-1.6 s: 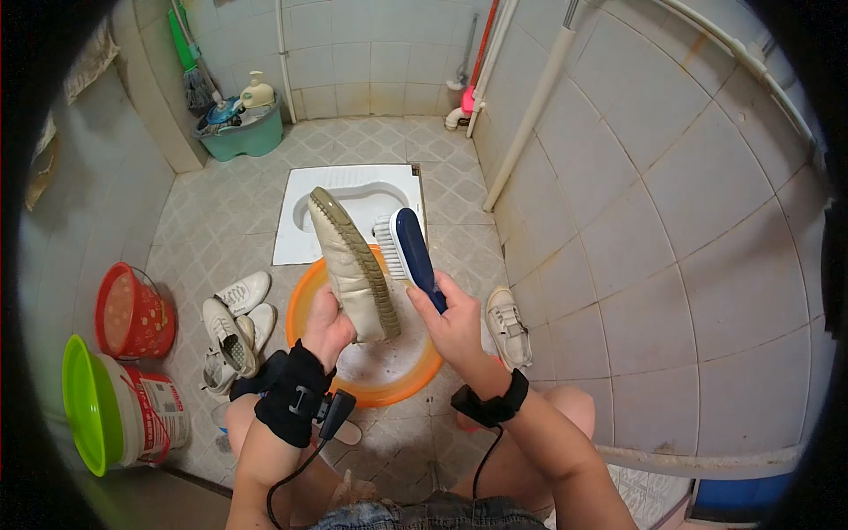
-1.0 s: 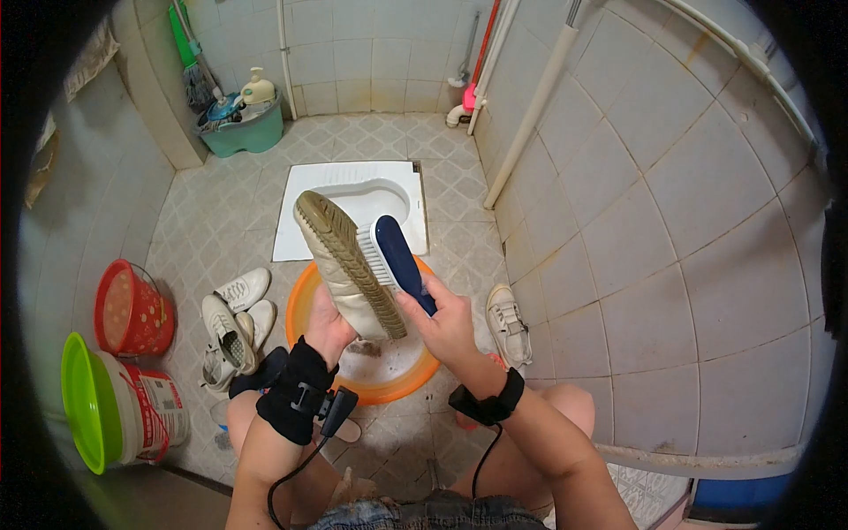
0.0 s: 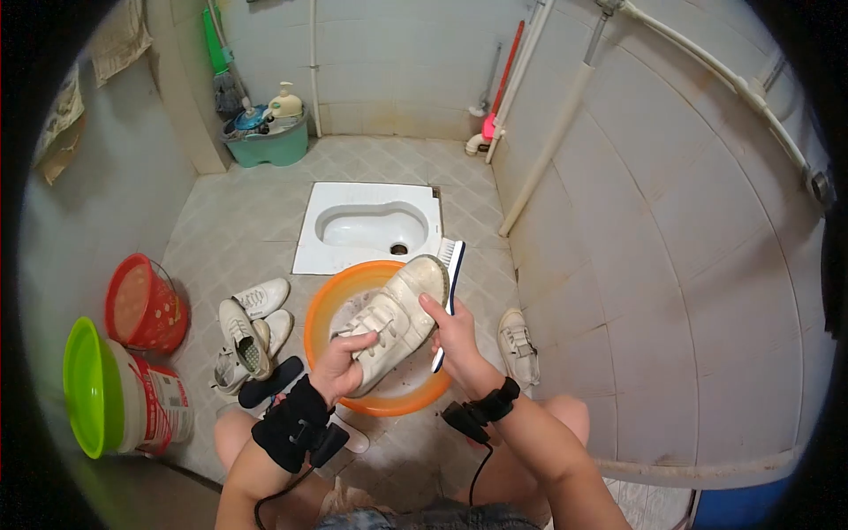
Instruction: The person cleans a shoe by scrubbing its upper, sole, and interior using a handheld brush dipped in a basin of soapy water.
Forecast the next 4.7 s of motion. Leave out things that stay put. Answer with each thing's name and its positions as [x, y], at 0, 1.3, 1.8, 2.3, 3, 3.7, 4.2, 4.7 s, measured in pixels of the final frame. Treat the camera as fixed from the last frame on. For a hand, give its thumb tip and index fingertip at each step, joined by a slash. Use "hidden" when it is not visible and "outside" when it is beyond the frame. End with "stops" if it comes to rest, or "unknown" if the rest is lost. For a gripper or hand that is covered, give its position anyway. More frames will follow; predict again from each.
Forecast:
white sneaker: [394, 318] [355, 298] [358, 311] [336, 321] [343, 313] [369, 309] [365, 295] [363, 296]
blue and white scrub brush: [449, 281] [376, 296] [370, 308] [360, 319] [414, 272] [380, 304] [411, 278] [369, 325]
left hand: [375, 331]/[389, 313] [317, 292]/[351, 288] [346, 315]/[361, 309] [361, 343]/[362, 336] [366, 327]/[368, 329] [350, 311]/[366, 304] [341, 299]/[363, 296] [328, 294]/[353, 287]
right hand: [425, 295]/[426, 297] [387, 337]/[387, 300] [388, 343]/[382, 309] [391, 348]/[384, 313] [424, 304]/[425, 270] [394, 345]/[390, 309] [418, 312]/[419, 278] [395, 347]/[390, 314]

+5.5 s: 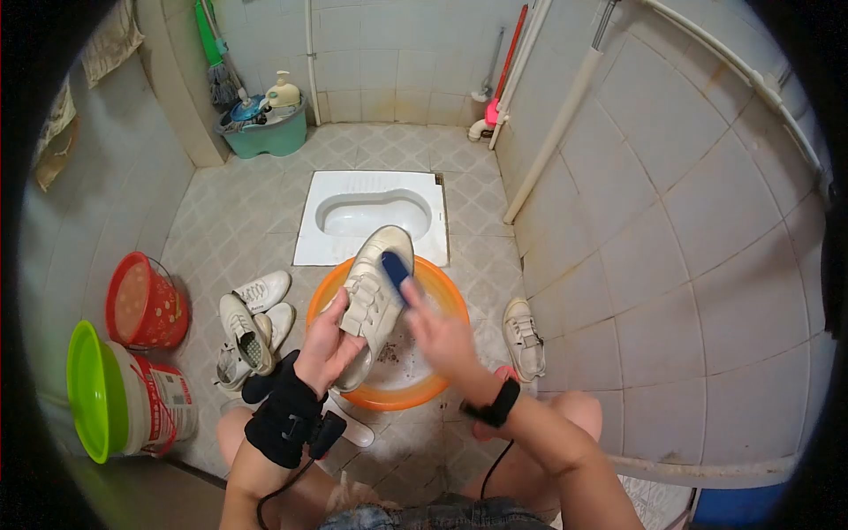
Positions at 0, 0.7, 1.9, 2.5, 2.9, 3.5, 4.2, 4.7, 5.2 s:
white sneaker: [372, 299] [377, 304] [372, 298] [347, 310] [343, 322] [340, 322] [346, 313] [354, 314] [356, 320]
blue and white scrub brush: [399, 278] [375, 308] [403, 281] [391, 294] [390, 307] [406, 284] [385, 300] [428, 266] [417, 268]
left hand: [338, 284]/[375, 284] [335, 286]/[373, 286] [330, 287]/[369, 287] [374, 325]/[372, 325] [373, 339]/[373, 331] [369, 338]/[371, 324] [359, 328]/[364, 324] [367, 326]/[370, 328] [374, 328]/[382, 318]
right hand: [407, 320]/[408, 283] [395, 343]/[394, 303] [407, 318]/[410, 281] [410, 324]/[409, 290] [402, 347]/[399, 310] [423, 313]/[428, 278] [403, 334]/[403, 299] [431, 299]/[438, 264] [420, 299]/[427, 296]

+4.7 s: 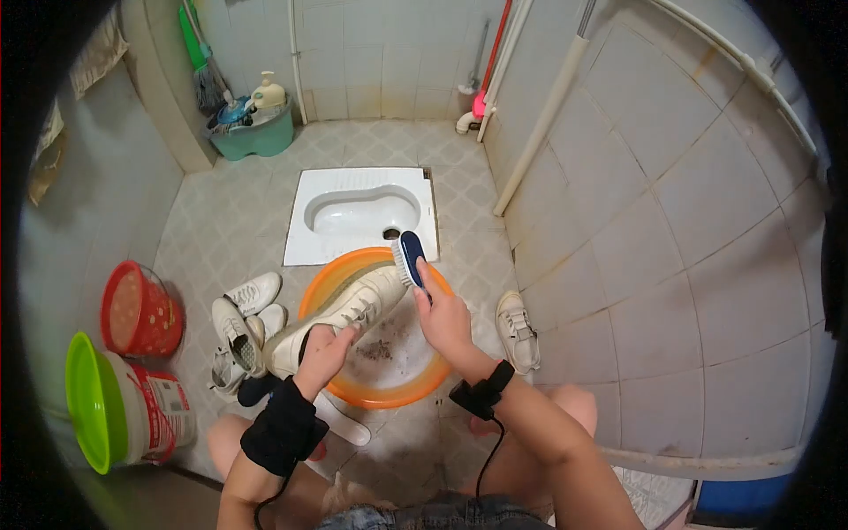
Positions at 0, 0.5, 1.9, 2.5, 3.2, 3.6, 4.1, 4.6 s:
white sneaker: [339, 314] [341, 320] [344, 331] stops
blue and white scrub brush: [412, 262] [402, 265] [384, 283] [385, 283] [384, 284] [384, 285] [384, 285] hidden
left hand: [352, 325]/[356, 327] [359, 327]/[368, 317] [370, 341]/[375, 336] stops
right hand: [416, 296]/[422, 260] [405, 296]/[413, 293] [394, 312]/[406, 304] stops

